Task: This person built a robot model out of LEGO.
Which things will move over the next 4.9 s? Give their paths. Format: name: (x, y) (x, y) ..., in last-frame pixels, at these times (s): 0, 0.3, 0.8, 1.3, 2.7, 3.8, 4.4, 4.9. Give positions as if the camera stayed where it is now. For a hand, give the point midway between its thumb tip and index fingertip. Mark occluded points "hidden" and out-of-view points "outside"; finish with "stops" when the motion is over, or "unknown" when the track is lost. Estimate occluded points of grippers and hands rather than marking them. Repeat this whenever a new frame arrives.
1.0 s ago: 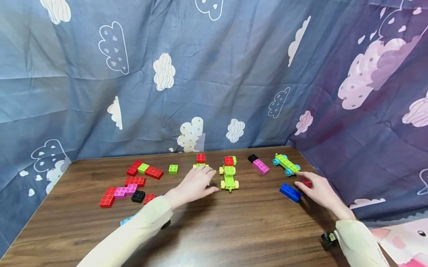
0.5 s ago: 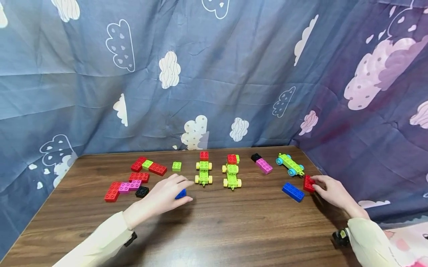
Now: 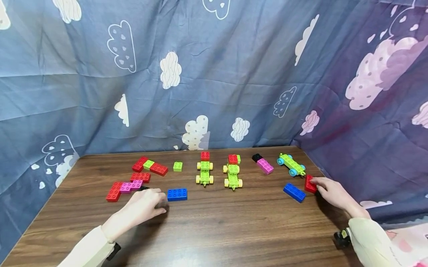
light blue LEGO plate: (139, 213) (139, 213) (143, 215) (163, 217) (189, 216) (210, 211) (213, 208) (215, 206)
red 2x4 LEGO brick: (311, 184) (311, 184) (314, 186) (317, 189) (323, 208) (287, 211) (266, 201) (260, 198)
left hand: (171, 207) (156, 212) (152, 217) (171, 219) (189, 218) (211, 214) (213, 212) (214, 209)
right hand: (320, 184) (321, 185) (323, 187) (323, 189) (331, 209) (293, 210) (271, 202) (264, 198)

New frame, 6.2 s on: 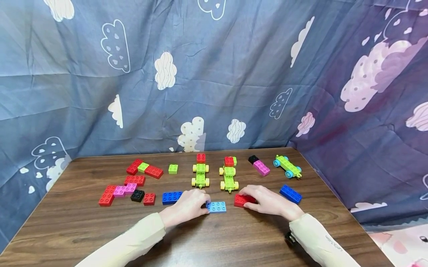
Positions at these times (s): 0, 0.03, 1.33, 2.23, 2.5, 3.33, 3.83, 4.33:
red 2x4 LEGO brick: (245, 201) (245, 201) (230, 203) stops
right hand: (247, 201) (247, 201) (234, 205) stops

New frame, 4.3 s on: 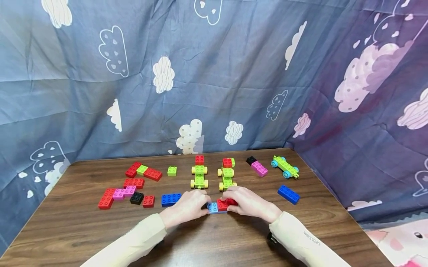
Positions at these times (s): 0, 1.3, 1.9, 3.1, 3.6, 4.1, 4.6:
red 2x4 LEGO brick: (153, 174) (157, 177) (158, 178) (172, 182) (193, 196) (203, 202) (209, 204)
left hand: (216, 208) (169, 179) (166, 181) (181, 182) (202, 196) (213, 203) (218, 205)

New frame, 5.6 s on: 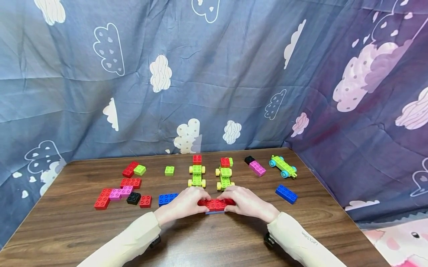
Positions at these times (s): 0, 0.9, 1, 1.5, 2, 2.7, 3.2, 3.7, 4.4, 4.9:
light blue LEGO plate: (215, 212) (215, 212) (215, 212) (215, 212) (215, 213) (215, 213) (215, 213) (215, 213) (219, 209) (223, 191)
red 2x4 LEGO brick: (225, 205) (225, 204) (225, 205) (225, 204) (225, 205) (225, 205) (225, 206) (225, 206) (229, 201) (233, 184)
red 2x4 LEGO brick: (206, 205) (208, 205) (207, 206) (206, 206) (206, 206) (205, 207) (205, 207) (205, 207) (210, 203) (213, 183)
left hand: (216, 206) (219, 205) (219, 205) (215, 206) (213, 206) (203, 172) (202, 160) (202, 161) (202, 165) (202, 166)
right hand: (227, 205) (227, 205) (227, 205) (227, 206) (228, 206) (229, 206) (231, 207) (229, 207) (233, 201) (237, 184)

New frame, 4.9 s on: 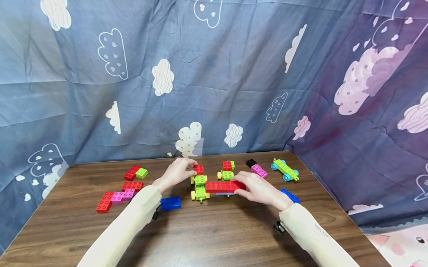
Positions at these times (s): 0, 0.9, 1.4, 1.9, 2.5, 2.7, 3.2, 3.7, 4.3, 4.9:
light blue LEGO plate: (225, 194) (220, 171) (216, 170) (213, 170) (214, 168) (215, 169) (215, 168) (215, 171) (215, 176) (215, 178)
red 2x4 LEGO brick: (235, 187) (229, 164) (225, 162) (221, 163) (223, 161) (223, 161) (223, 161) (223, 163) (225, 169) (225, 171)
red 2x4 LEGO brick: (215, 186) (211, 165) (207, 163) (203, 165) (205, 163) (206, 163) (206, 163) (205, 164) (206, 169) (206, 171)
green LEGO car with yellow wheels and red top: (227, 177) (227, 177) (227, 177) (227, 177) (227, 179) (227, 179) (227, 179) (228, 181) (229, 186) (230, 189)
right hand: (239, 187) (233, 164) (229, 163) (225, 164) (229, 160) (230, 160) (230, 161) (231, 164) (234, 167) (235, 169)

